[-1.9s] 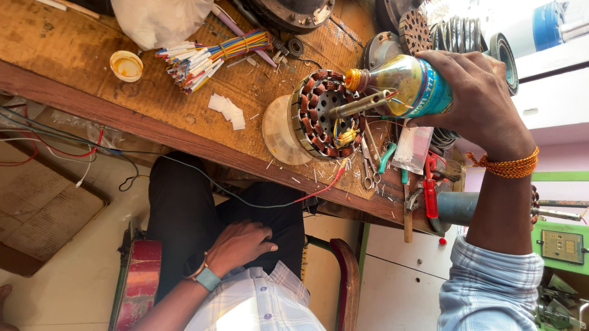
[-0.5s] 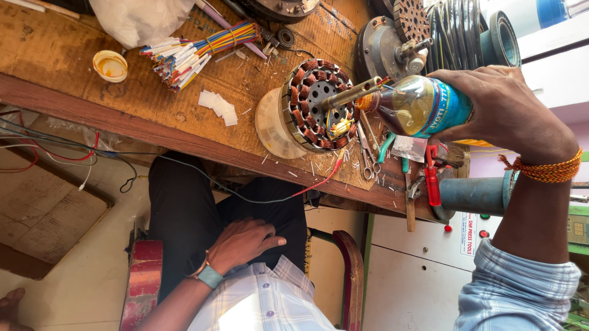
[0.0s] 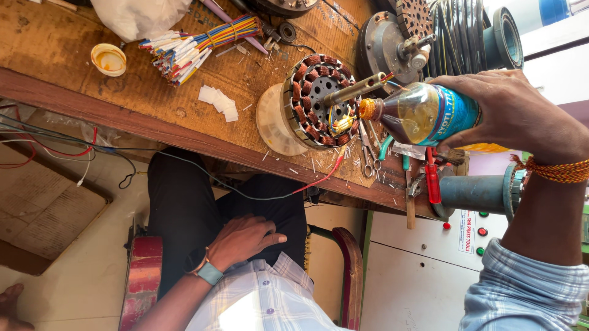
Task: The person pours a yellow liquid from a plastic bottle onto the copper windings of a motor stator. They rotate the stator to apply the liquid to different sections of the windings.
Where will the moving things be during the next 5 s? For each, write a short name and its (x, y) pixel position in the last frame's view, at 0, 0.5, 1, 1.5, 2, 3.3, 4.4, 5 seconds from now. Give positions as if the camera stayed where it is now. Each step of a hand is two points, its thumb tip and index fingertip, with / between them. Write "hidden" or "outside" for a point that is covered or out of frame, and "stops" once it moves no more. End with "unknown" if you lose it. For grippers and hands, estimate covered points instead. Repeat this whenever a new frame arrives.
plastic bottle of yellow liquid with blue label: (433, 115) (434, 127) (430, 134) (419, 138) (431, 131) (436, 94) (427, 59) (418, 42)
right hand: (444, 149)/(432, 81) (445, 164)/(429, 90) (444, 172)/(417, 100) (438, 174)/(411, 102) (444, 169)/(426, 98) (443, 124)/(429, 62) (435, 90)/(418, 28) (429, 75)/(407, 5)

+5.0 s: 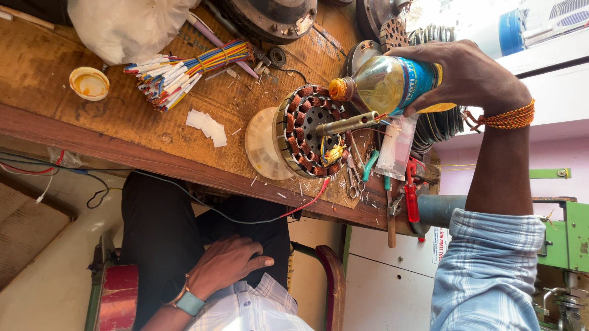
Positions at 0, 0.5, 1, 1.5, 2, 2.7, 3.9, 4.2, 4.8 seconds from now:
plastic bottle of yellow liquid with blue label: (399, 85) (392, 80) (384, 72) (385, 80) (425, 195) (419, 224) (480, 164) (452, 105) (396, 94)
copper-wound stator with yellow wire ties: (314, 131) (314, 131) (314, 131) (314, 131) (314, 131) (327, 151) (319, 136) stops
left hand: (272, 263)/(256, 258) (271, 263)/(256, 259) (271, 264)/(255, 258) (272, 265)/(256, 260) (303, 231)/(302, 216) (406, 166)/(406, 151) (316, 303)/(323, 266) (257, 251)/(282, 254) (218, 217)/(253, 231)
right hand: (409, 116)/(390, 52) (407, 111)/(383, 44) (397, 106)/(371, 39) (401, 113)/(379, 45) (421, 202)/(433, 165) (403, 245)/(417, 201) (452, 185)/(476, 167) (438, 134)/(483, 82) (401, 129)/(401, 58)

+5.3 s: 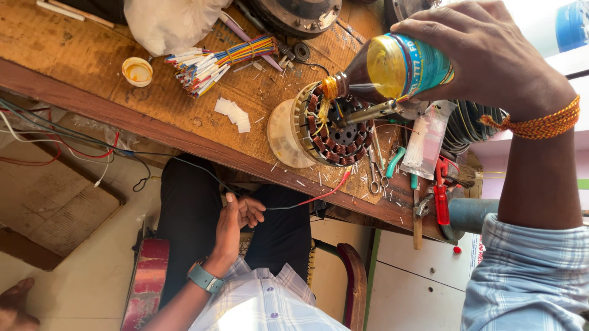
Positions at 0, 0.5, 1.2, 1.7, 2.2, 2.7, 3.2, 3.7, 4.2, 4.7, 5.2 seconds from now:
plastic bottle of yellow liquid with blue label: (401, 68) (416, 77) (437, 105) (444, 129) (440, 137) (441, 122) (440, 127) (435, 116) (435, 99) (426, 81) (417, 72)
right hand: (413, 99)/(399, 30) (428, 110)/(418, 42) (444, 138)/(429, 74) (447, 160)/(436, 98) (451, 168)/(432, 105) (448, 154)/(431, 93) (450, 157)/(433, 97) (445, 146)/(425, 88) (444, 129)/(426, 71) (437, 111)/(417, 53) (429, 101)/(405, 41)

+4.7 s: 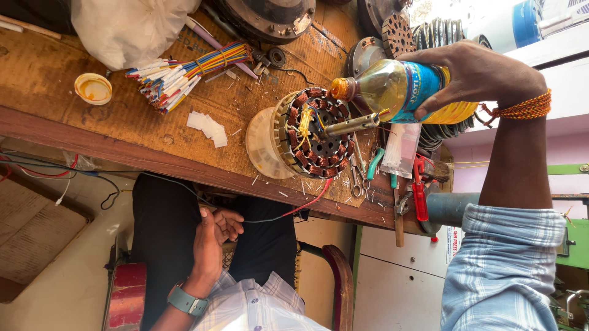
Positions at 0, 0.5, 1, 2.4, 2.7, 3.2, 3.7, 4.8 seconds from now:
plastic bottle of yellow liquid with blue label: (407, 91) (398, 83) (390, 76) (456, 208) (464, 239) (445, 214) (445, 209) (443, 207)
copper-wound stator with yellow wire ties: (315, 132) (315, 132) (315, 132) (315, 132) (315, 132) (315, 132) (318, 141) (334, 54)
left hand: (198, 210)/(241, 223) (199, 210)/(241, 223) (198, 209)/(241, 222) (227, 224)/(252, 233) (298, 224)/(288, 216) (391, 162)/(379, 145) (392, 150)/(382, 133) (380, 34)/(365, 34)
right hand: (419, 121)/(397, 63) (412, 113)/(386, 52) (412, 103)/(376, 41) (445, 212)/(455, 183) (443, 244)/(460, 229) (413, 223)/(431, 210) (412, 222)/(428, 205) (412, 223)/(424, 204)

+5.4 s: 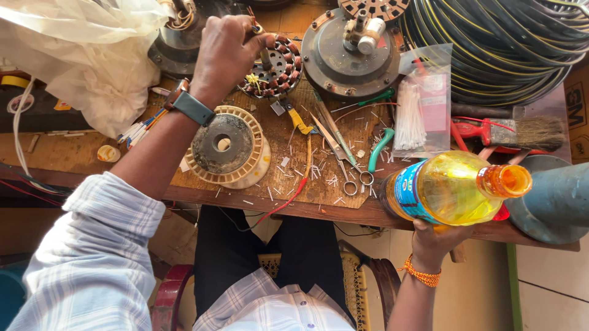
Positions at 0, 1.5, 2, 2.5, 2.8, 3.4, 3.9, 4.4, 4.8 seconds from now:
plastic bottle of yellow liquid with blue label: (447, 189) (408, 199) stops
copper-wound stator with yellow wire ties: (268, 66) (250, 69) stops
copper-wound stator with white wire sleeves: outside outside outside (349, 155) (210, 143) (211, 136) stops
left hand: (274, 36)/(246, 40) (239, 215)/(239, 216) (247, 267)/(254, 261) outside/(235, 306) outside/(186, 306) (142, 286)/(143, 254) (160, 179)/(155, 162) (202, 195)/(178, 161) (204, 199)/(151, 148)
right hand: (419, 223)/(476, 188) outside outside unknown

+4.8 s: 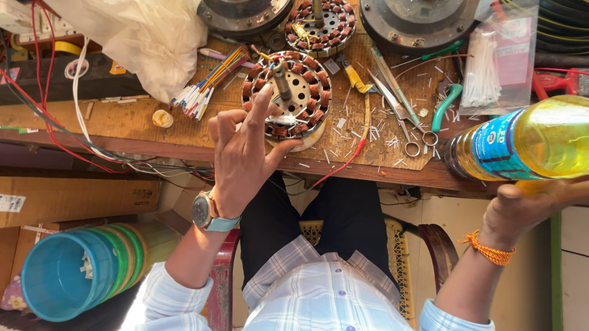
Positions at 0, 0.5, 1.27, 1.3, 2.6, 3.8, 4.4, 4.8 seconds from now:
plastic bottle of yellow liquid with blue label: (525, 142) (525, 140) (414, 110) (392, 108) (196, 97) (198, 97) (204, 103) (215, 105)
left hand: (297, 145)/(263, 89) (298, 140)/(291, 108) (318, 239)/(320, 230) (317, 240)/(318, 231) (276, 221)/(280, 211) (278, 223)/(281, 212) stops
right hand: (507, 195)/outside (484, 176)/(585, 156) (422, 153)/(522, 72) (414, 148)/(493, 66) (281, 132)/(234, 45) (287, 137)/(242, 48) (295, 146)/(256, 57) (305, 148)/(268, 59)

